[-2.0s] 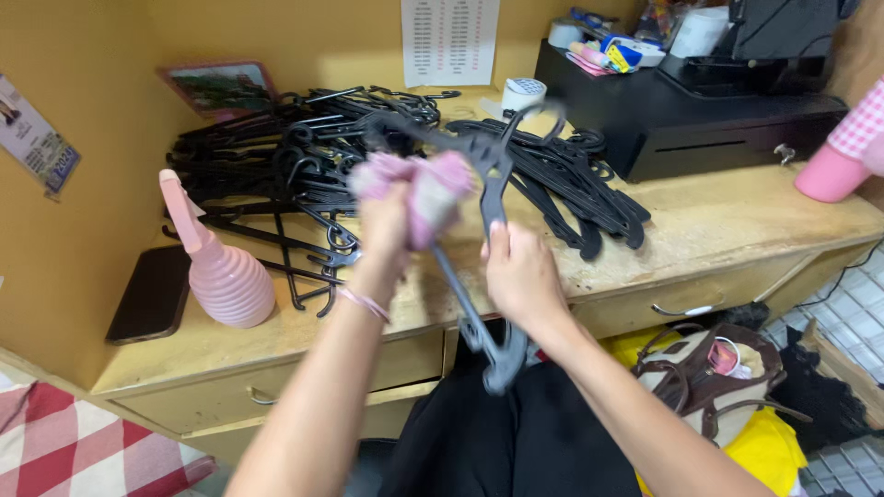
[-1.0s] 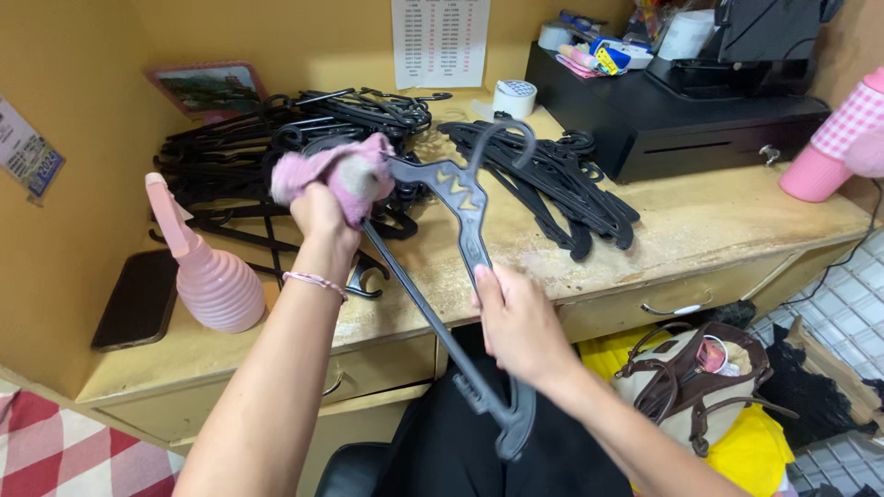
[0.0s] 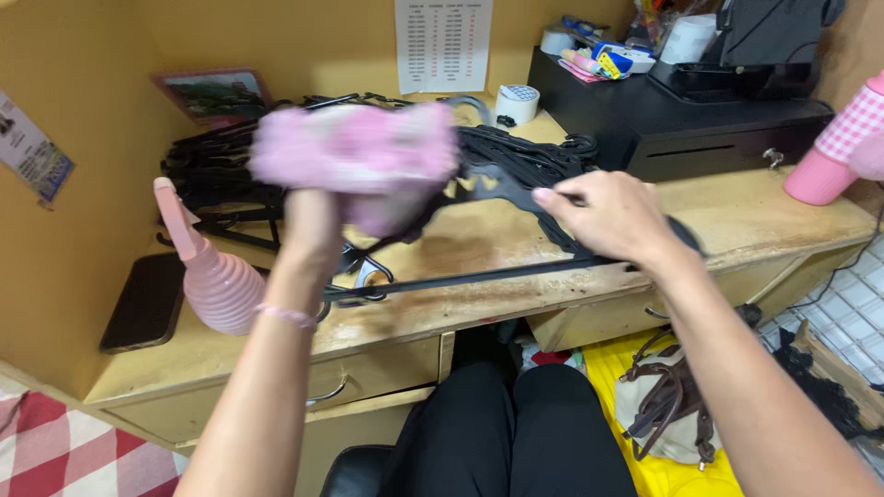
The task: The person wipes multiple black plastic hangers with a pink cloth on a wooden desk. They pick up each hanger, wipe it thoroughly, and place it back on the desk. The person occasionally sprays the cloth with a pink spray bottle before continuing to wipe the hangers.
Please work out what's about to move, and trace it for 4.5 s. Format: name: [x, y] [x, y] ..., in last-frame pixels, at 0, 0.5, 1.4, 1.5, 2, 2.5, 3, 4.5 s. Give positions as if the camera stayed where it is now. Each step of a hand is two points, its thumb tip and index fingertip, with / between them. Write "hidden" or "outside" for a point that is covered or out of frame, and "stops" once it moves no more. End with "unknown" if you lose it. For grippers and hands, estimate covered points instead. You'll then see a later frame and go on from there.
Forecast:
pink cloth with grey spots: [359, 159] [457, 191] [397, 145] [385, 145] [455, 206] [452, 185] [414, 158] [411, 189]
wide black plastic hanger with zigzag cutouts: [490, 193] [505, 219] [445, 240] [445, 245] [462, 288] [459, 274] [442, 260] [512, 163]
left hand: [327, 154]/[355, 145] [447, 168]/[434, 198] [368, 120]/[388, 149] [359, 126]/[385, 152] [463, 190]/[445, 196] [447, 166]/[435, 181] [387, 137]/[404, 149] [356, 187]/[395, 167]
right hand: [542, 194]/[555, 201] [503, 218]/[511, 216] [454, 245]/[483, 256] [449, 252]/[479, 268] [500, 272]/[523, 273] [488, 268]/[529, 280] [476, 256]/[516, 267] [516, 188]/[531, 192]

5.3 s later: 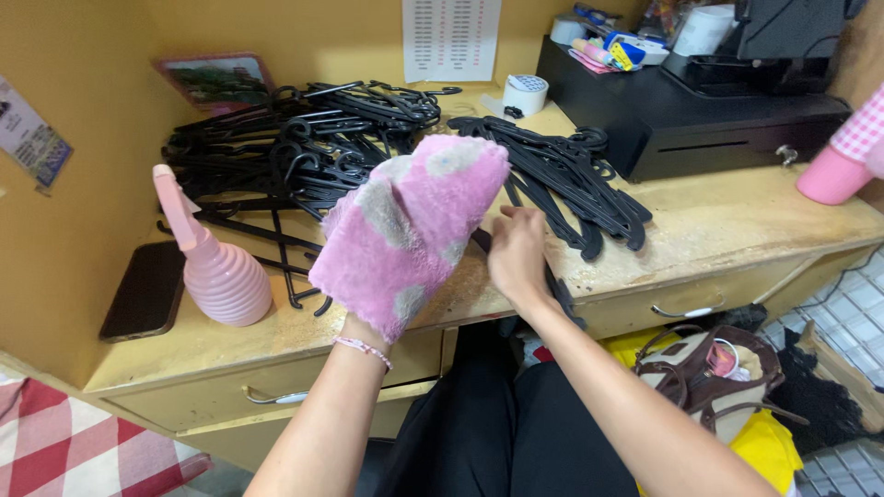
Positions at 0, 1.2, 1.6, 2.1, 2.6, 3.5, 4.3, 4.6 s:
pink cloth with grey spots: [407, 228] [440, 237] [423, 223] [476, 218] [494, 208] [461, 249] [385, 261] [385, 266]
wide black plastic hanger with zigzag cutouts: [483, 240] [526, 292] [526, 292] [526, 292] [526, 292] [526, 292] [526, 292] [469, 231]
pink ribbed spray bottle: [221, 272] [221, 272] [240, 271] [353, 301] [399, 344] [252, 277] [238, 273] [238, 273]
left hand: [446, 233]/[427, 212] [318, 164]/[305, 166] [244, 224]/[180, 224] [385, 250]/[384, 224] [444, 278]/[430, 272] [237, 222]/[178, 209] [370, 213]/[384, 219] [359, 215]/[378, 215]
right hand: [498, 220]/[500, 210] [473, 202]/[452, 190] [444, 219]/[430, 188] [488, 243]/[475, 190] [501, 240]/[488, 197] [485, 235]/[476, 213] [489, 227]/[504, 227] [474, 265]/[491, 243]

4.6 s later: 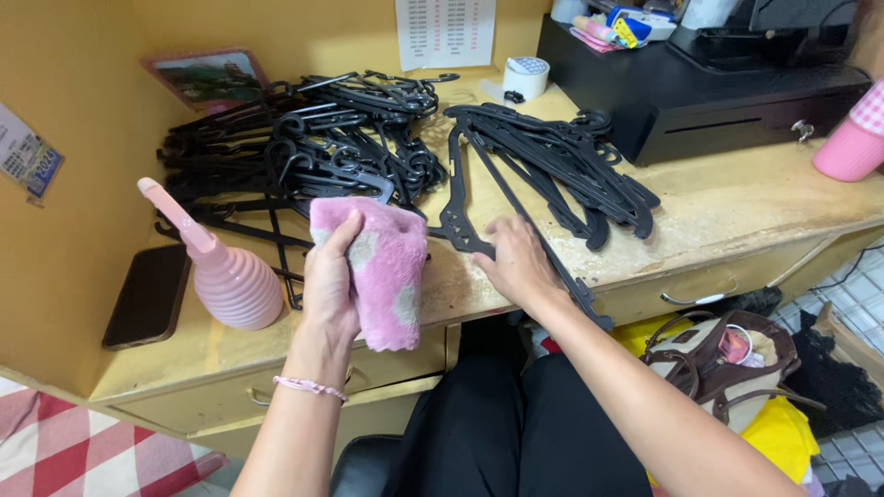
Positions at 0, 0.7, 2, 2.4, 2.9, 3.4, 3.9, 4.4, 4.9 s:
pink cloth with grey spots: [380, 265] [382, 202] [448, 182] [397, 154] [501, 280] [399, 178] [373, 228] [431, 198] [474, 205]
wide black plastic hanger with zigzag cutouts: [461, 229] [448, 194] [508, 114] [484, 164] [528, 129] [509, 182] [549, 131] [472, 195] [482, 203]
left hand: [350, 214]/[370, 213] [377, 150]/[384, 153] [403, 124]/[431, 135] [348, 98]/[369, 114] [475, 210]/[480, 223] [352, 129]/[369, 155] [328, 171]/[338, 193] [459, 145]/[450, 141] [495, 141]/[470, 145]
right hand: [473, 260]/[489, 236] [484, 216]/[483, 188] [521, 151]/[500, 184] [511, 188]/[491, 221] [540, 149]/[514, 178] [517, 210]/[494, 245] [554, 170]/[529, 200] [499, 197]/[503, 235] [493, 194]/[489, 214]

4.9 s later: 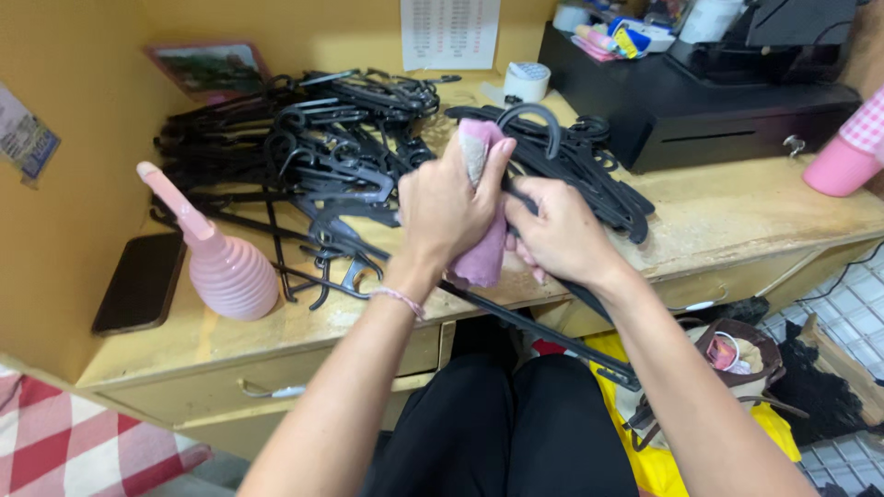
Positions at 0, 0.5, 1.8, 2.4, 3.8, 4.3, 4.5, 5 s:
pink cloth with grey spots: [481, 207] [477, 185] [392, 245] [391, 245] [479, 324] [426, 162] [436, 188] [429, 200]
wide black plastic hanger with zigzag cutouts: [508, 200] [508, 162] [508, 173] [511, 171] [533, 149] [474, 207] [472, 212] [471, 221]
left hand: [504, 145]/[479, 149] [496, 107]/[478, 114] [420, 172]/[403, 194] [415, 171]/[406, 192] [449, 256]/[453, 265] [436, 132]/[421, 114] [448, 139]/[431, 139] [387, 143]/[404, 167]
right hand: [500, 197]/[495, 217] [492, 172]/[487, 190] [526, 165]/[532, 190] [529, 161]/[542, 191] [498, 171]/[528, 165] [473, 215]/[468, 189] [465, 223]/[458, 204] [465, 237]/[453, 225]

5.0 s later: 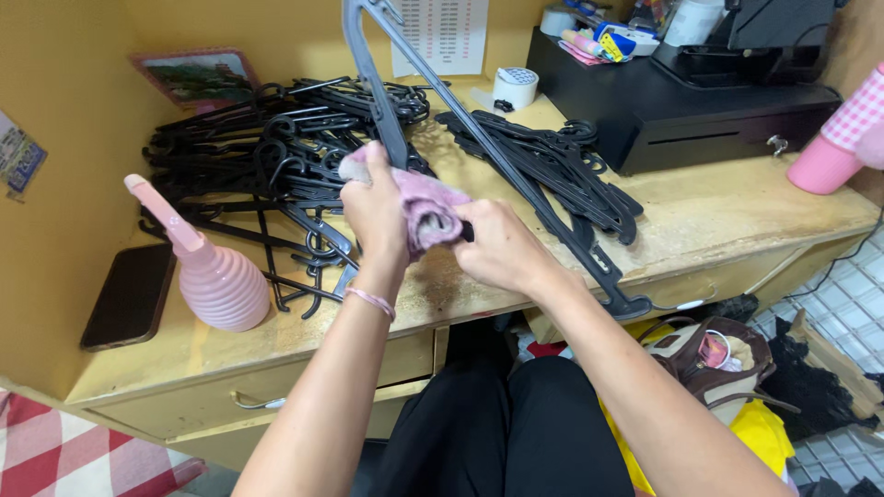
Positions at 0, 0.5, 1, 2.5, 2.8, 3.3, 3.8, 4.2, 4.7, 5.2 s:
pink cloth with grey spots: [417, 204] [419, 206] [425, 188] [448, 204] [422, 173] [369, 144] [436, 227] [411, 162] [304, 105] [353, 147]
wide black plastic hanger with zigzag cutouts: [459, 224] [449, 230] [476, 142] [468, 248] [454, 264] [438, 298] [452, 278] [428, 248] [501, 167] [579, 131]
left hand: [374, 148]/[392, 172] [368, 148]/[388, 165] [370, 170]/[398, 154] [438, 173]/[443, 164] [403, 149]/[404, 145] [356, 114]/[366, 119] [418, 192]/[423, 192] [389, 131]/[391, 142] [254, 77]/[264, 83] [314, 112]/[326, 120]
right hand: [454, 240]/[441, 228] [458, 243]/[442, 222] [480, 190]/[476, 177] [486, 260]/[473, 240] [487, 292]/[473, 277] [476, 332]/[458, 315] [467, 291]/[458, 280] [453, 274]/[444, 259] [513, 217]/[513, 192] [591, 127]/[582, 148]

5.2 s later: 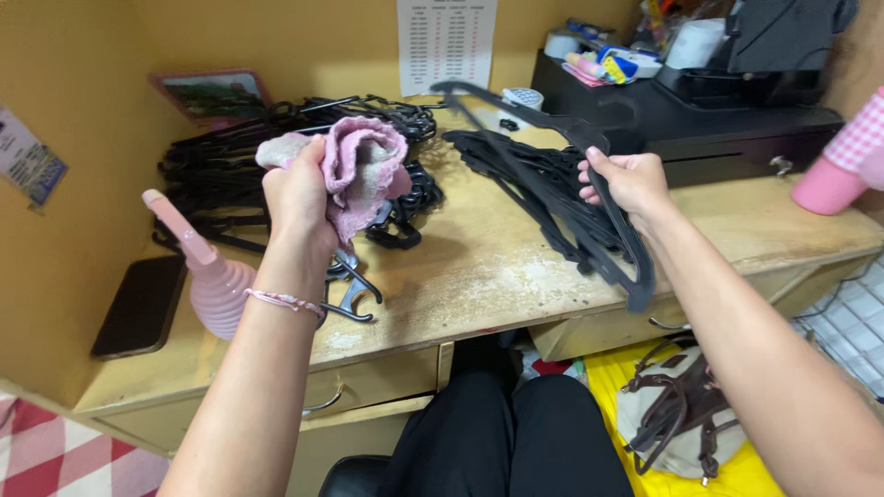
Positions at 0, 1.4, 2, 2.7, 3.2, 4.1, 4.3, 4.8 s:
pink cloth with grey spots: [356, 168] [387, 196] [421, 210] [453, 285] [451, 290] [464, 292] [463, 293] [463, 269]
wide black plastic hanger with zigzag cutouts: [580, 152] [558, 153] stops
thin black plastic hanger: [338, 257] [338, 257] [338, 257] [313, 233] [312, 219] [533, 164] [541, 169] [511, 162]
left hand: [319, 134]/[331, 141] [359, 160]/[375, 167] [406, 197]/[419, 194] [336, 217]/[307, 208] [308, 182]/[331, 196] [473, 293]/[450, 297] [459, 270]/[458, 279] [407, 251]/[445, 234]
right hand: [591, 148]/[583, 168] [510, 171]/[540, 174] [453, 135]/[433, 141] [465, 235]/[502, 199] [401, 245]/[409, 232] [518, 269]/[528, 240] [521, 268]/[521, 253] [506, 256]/[503, 250]

